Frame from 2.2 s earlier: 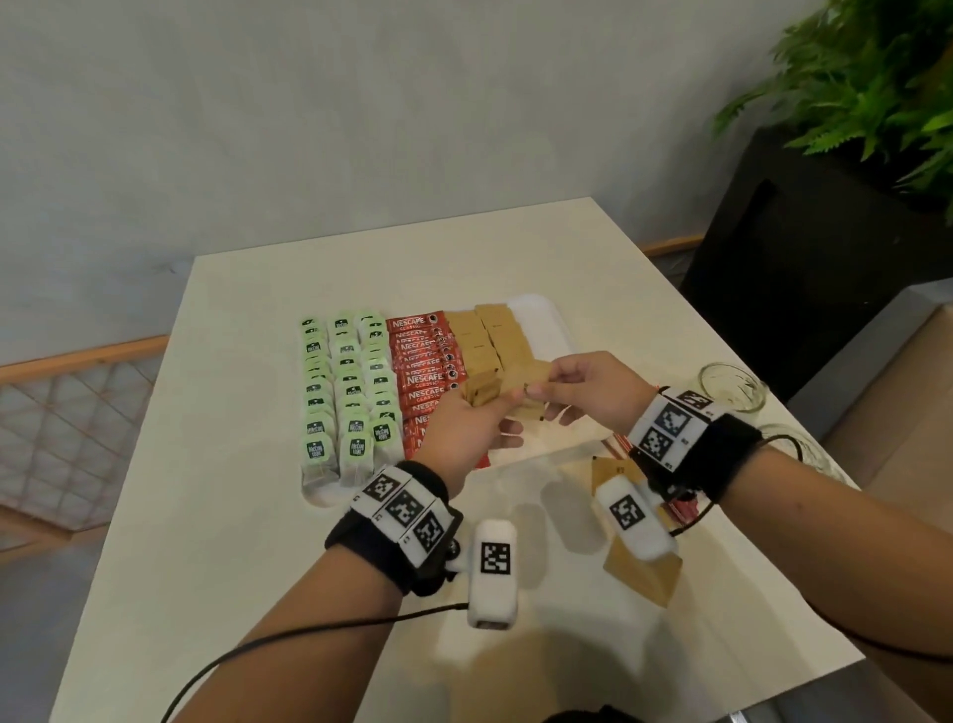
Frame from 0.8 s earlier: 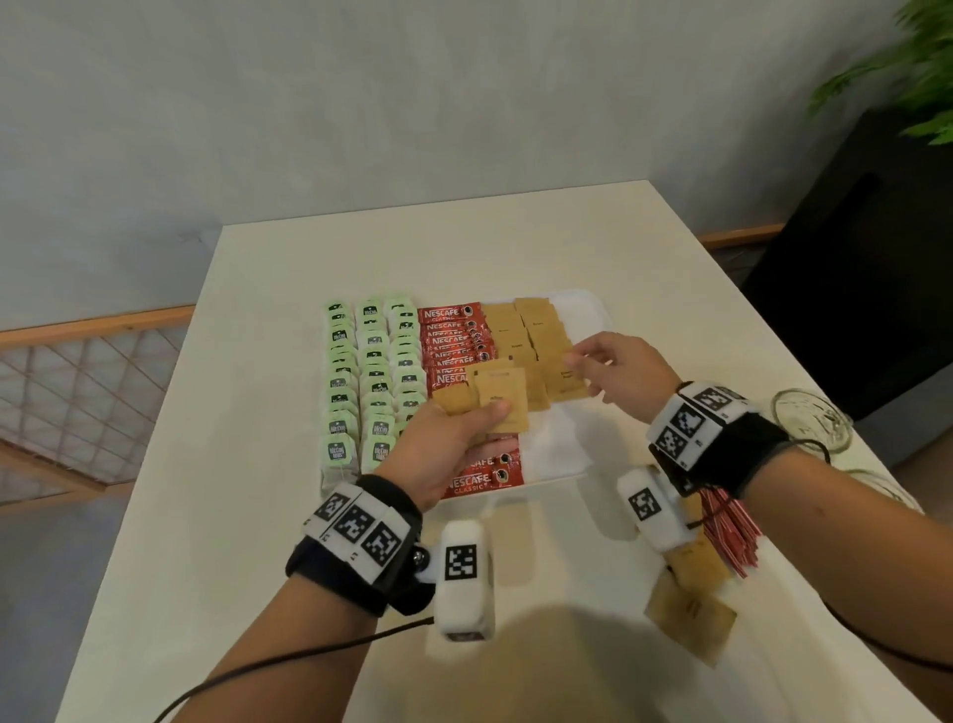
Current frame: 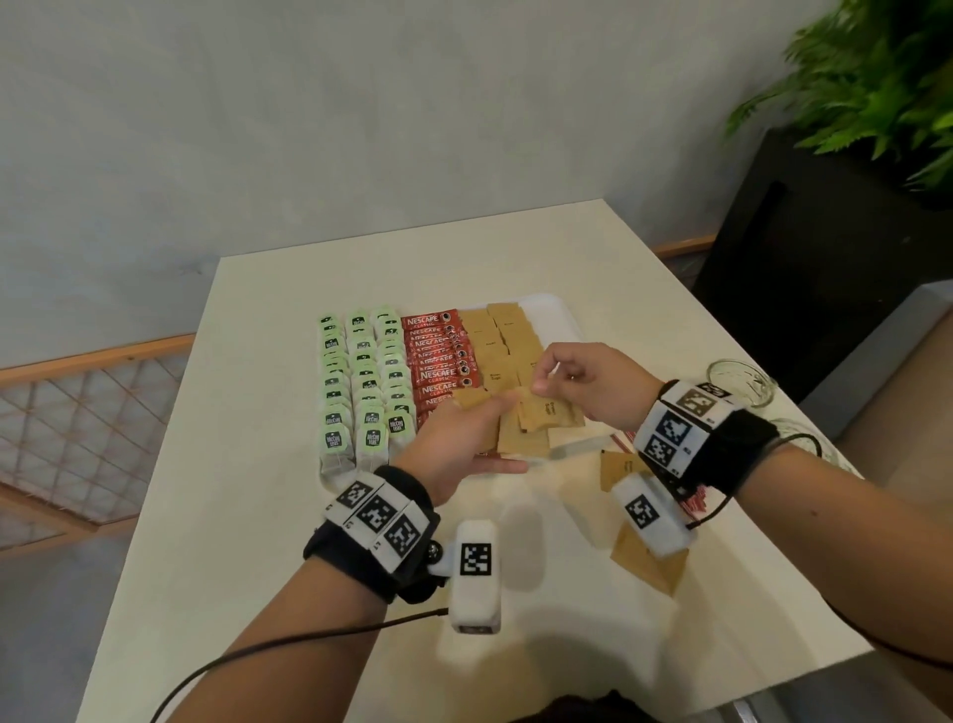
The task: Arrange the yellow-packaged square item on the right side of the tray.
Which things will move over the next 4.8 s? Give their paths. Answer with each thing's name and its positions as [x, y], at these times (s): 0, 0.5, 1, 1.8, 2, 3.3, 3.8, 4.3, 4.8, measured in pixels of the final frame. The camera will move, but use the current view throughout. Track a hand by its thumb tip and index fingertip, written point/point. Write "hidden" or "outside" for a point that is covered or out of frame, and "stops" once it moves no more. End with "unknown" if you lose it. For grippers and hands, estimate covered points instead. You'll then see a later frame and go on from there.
yellow square packet: [545, 410] [528, 383] [510, 363] [509, 387] [506, 390] stops
yellow square packet: [521, 435] [515, 424] [512, 389] [436, 364] [439, 367] [526, 343] [551, 383] [539, 384] [539, 383]
yellow square packet: [472, 398] [468, 399] [457, 372] [393, 357] [393, 362] [485, 361] [453, 384] [459, 374] [488, 344]
left hand: [520, 395]/[526, 389] [505, 397]/[507, 385] [497, 378]/[492, 363] [432, 354]/[431, 350] [430, 357]/[431, 353] [525, 365]/[520, 360] [458, 351]/[467, 357] [443, 347]/[477, 354] [508, 339]/[515, 340]
right hand: [532, 382]/[540, 387] [542, 392]/[550, 394] [519, 369]/[526, 365] [519, 389]/[531, 395] [515, 390]/[530, 396] [528, 348]/[535, 345] [552, 373]/[563, 370] [541, 374]/[555, 370] [497, 379]/[504, 371]

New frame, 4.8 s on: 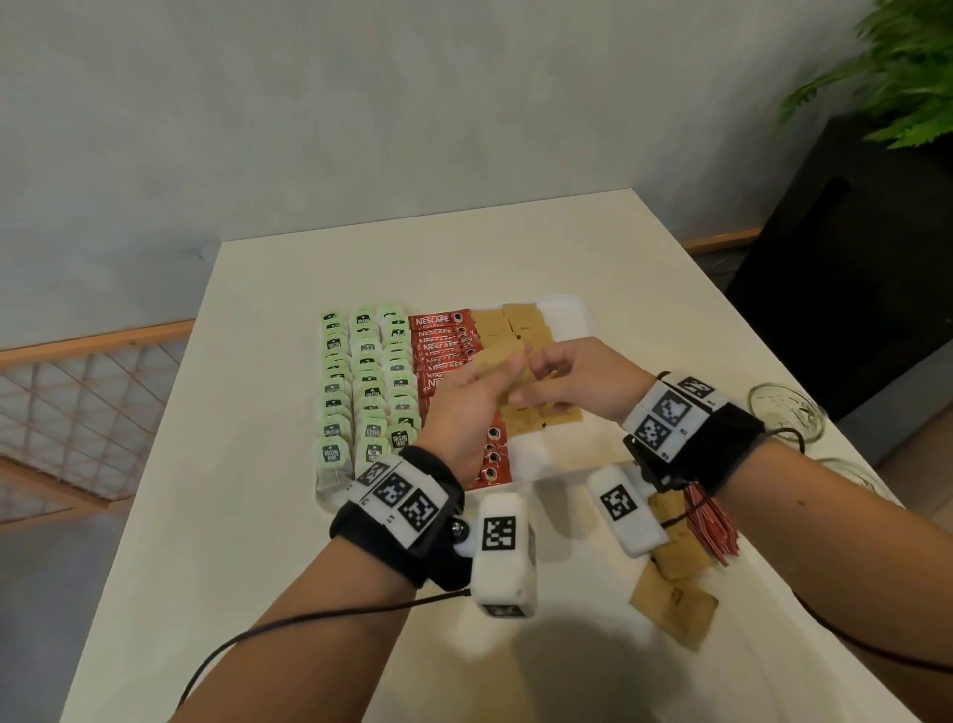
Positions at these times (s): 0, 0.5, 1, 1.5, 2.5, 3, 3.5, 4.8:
yellow square packet: [503, 362] [544, 369] [541, 429] [526, 428] [531, 436] stops
yellow square packet: [669, 507] hidden hidden hidden [651, 510] [590, 503] [586, 512] [566, 476]
yellow square packet: [682, 556] [682, 556] [682, 556] [682, 556] [682, 556] [644, 534] [619, 505] [579, 486]
yellow square packet: [675, 604] [675, 604] [675, 604] [675, 604] [675, 604] [675, 604] [675, 604] [622, 507]
left hand: [526, 357]/[533, 356] [525, 371]/[529, 370] [453, 372]/[461, 371] [459, 376]/[466, 377] [658, 531]/[641, 489] [589, 513]/[584, 508] [586, 495]/[595, 509] [606, 503]/[600, 505]
right hand: [512, 399]/[520, 390] [539, 348]/[549, 355] [547, 418]/[559, 422] [530, 409]/[551, 400] [708, 548]/[711, 534] [634, 561]/[664, 517] [623, 521]/[649, 521] [612, 506]/[623, 499]

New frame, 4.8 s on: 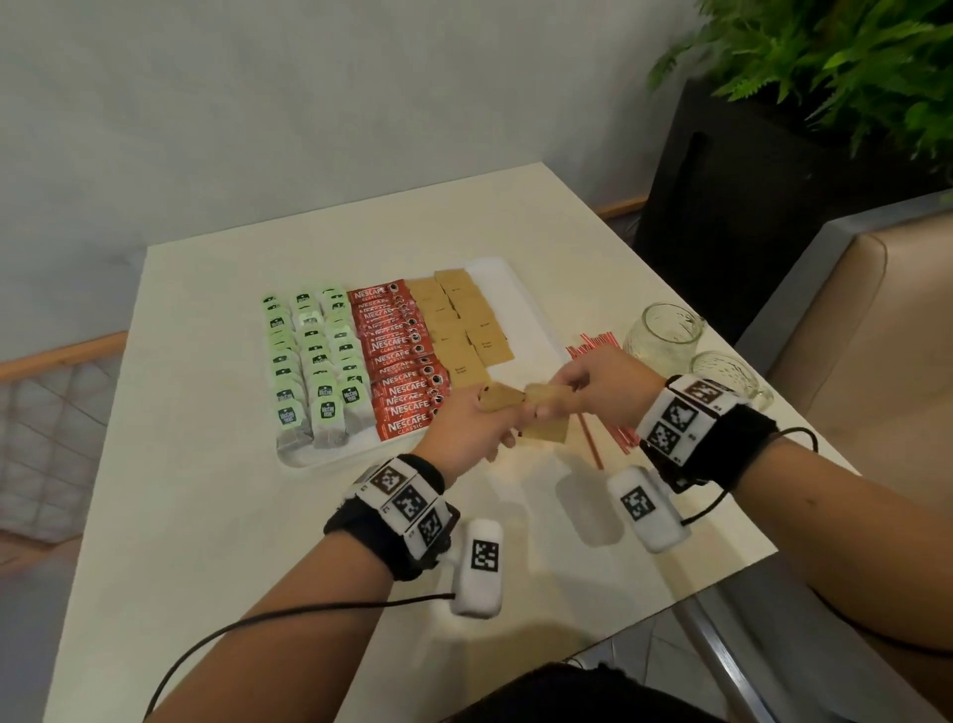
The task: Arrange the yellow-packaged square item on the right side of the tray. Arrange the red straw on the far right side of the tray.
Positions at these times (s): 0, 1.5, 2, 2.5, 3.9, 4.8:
yellow square packet: [499, 398] [430, 343] [423, 343] [438, 330] [460, 334] [509, 378]
yellow square packet: [511, 404] [457, 346] [463, 336] [478, 334] [464, 384] [478, 385]
yellow square packet: [546, 413] [468, 376] [475, 371] [499, 361] stops
left hand: [531, 408]/[528, 413] [454, 353]/[447, 324] [458, 341]/[445, 323] [473, 330]/[467, 325] [454, 330]/[444, 328] [475, 385]/[462, 362]
right hand: [537, 412]/[547, 406] [461, 359]/[473, 355] [471, 353]/[486, 353] [472, 314]/[473, 306] [457, 356]/[454, 347] [511, 370]/[515, 357]

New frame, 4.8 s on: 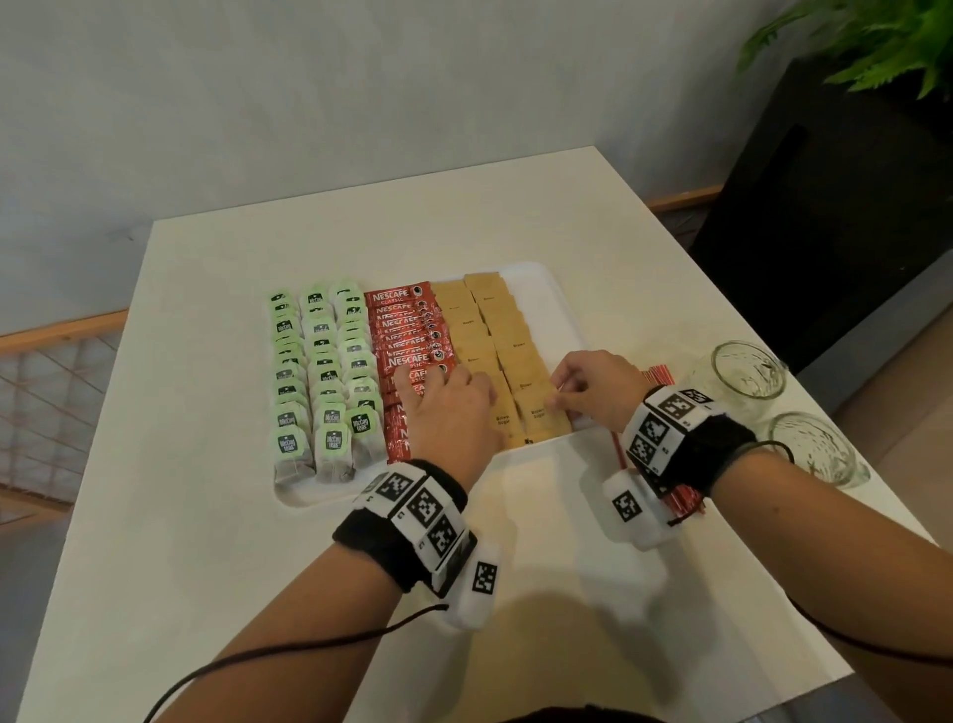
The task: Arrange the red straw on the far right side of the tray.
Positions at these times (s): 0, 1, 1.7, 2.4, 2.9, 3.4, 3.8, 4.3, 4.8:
bunch of red straws: [679, 496] [669, 450] [670, 479] [619, 527] [632, 512] [616, 506] [594, 504] [576, 443] [616, 457]
left hand: [503, 422]/[491, 392] [629, 473]/[625, 491] [618, 480]/[607, 442] [579, 492]/[575, 463] [582, 469]/[581, 457] [583, 482]/[576, 458] [597, 491]/[557, 479] [579, 428]/[579, 438] [625, 420]/[633, 432]
right hand: [546, 404]/[553, 390] [633, 459]/[650, 462] [662, 479]/[660, 426] [606, 526]/[595, 495] [622, 494]/[619, 475] [599, 485]/[602, 464] [587, 482]/[570, 438] [623, 394]/[610, 351] [617, 362]/[583, 334]

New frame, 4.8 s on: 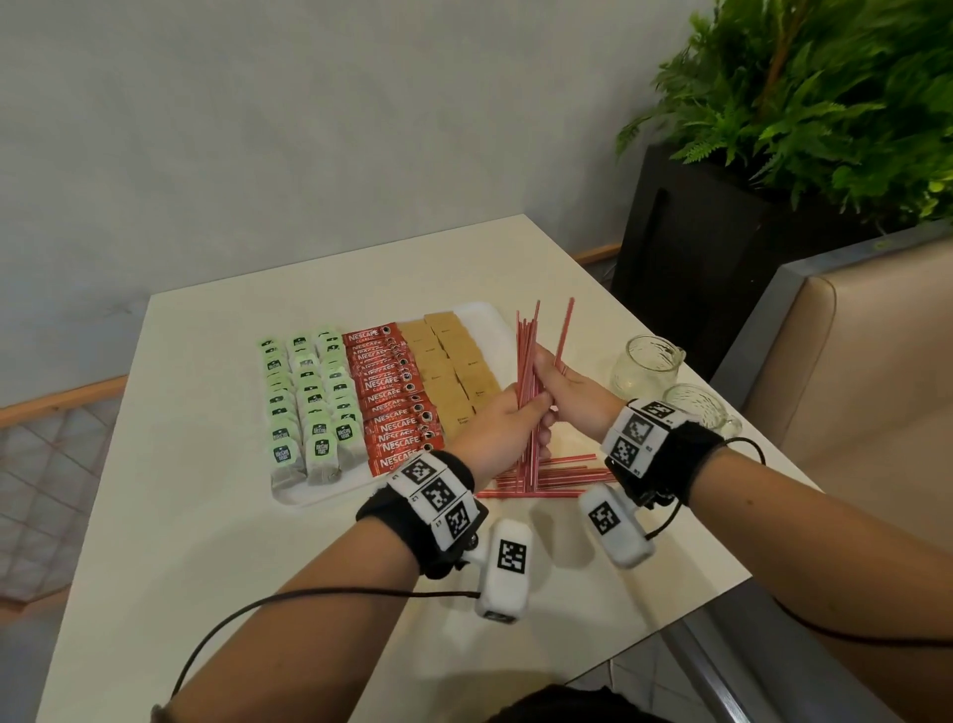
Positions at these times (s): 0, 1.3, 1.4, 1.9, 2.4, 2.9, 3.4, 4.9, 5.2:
bunch of red straws: [527, 394] [525, 374] [532, 386] [535, 410] [540, 404] [552, 378] [546, 397] [493, 378] [497, 377]
left hand: [548, 391]/[556, 402] [549, 383]/[545, 393] [556, 399]/[546, 410] [564, 418]/[546, 426] [552, 412]/[536, 410] [499, 387]/[502, 386] [555, 373]/[542, 412] [522, 348]/[513, 365] [527, 352]/[519, 369]
right hand: [534, 348]/[512, 335] [597, 280]/[568, 295] [598, 267]/[569, 275] [542, 335]/[517, 340] [534, 367]/[551, 408] [590, 345]/[610, 380] [563, 352]/[576, 378] [491, 444]/[508, 313] [488, 440]/[512, 311]

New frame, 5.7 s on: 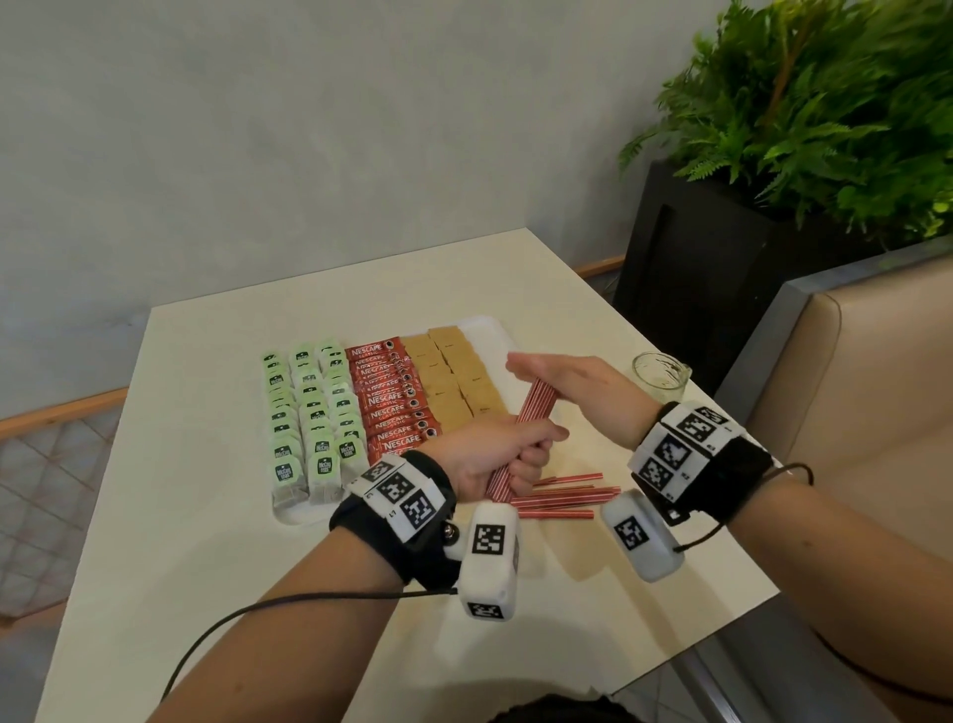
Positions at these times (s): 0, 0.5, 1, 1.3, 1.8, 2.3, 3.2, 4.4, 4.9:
bunch of red straws: [523, 432] [515, 429] [508, 323] [509, 334] [494, 352] [501, 353] [498, 347] stops
left hand: [566, 434]/[540, 439] [550, 437]/[543, 442] [527, 344]/[527, 345] [504, 341]/[467, 299] [510, 378]/[471, 333] [512, 381]/[484, 328] [508, 381]/[471, 318] [514, 374]/[483, 325] [506, 407]/[496, 351]
right hand: [535, 359]/[510, 351] [510, 386]/[499, 393] [488, 299]/[502, 322] [491, 317]/[498, 331] [486, 318]/[493, 319] [515, 391]/[500, 336] [524, 382]/[503, 322] [506, 378]/[494, 326] [530, 404]/[546, 332]

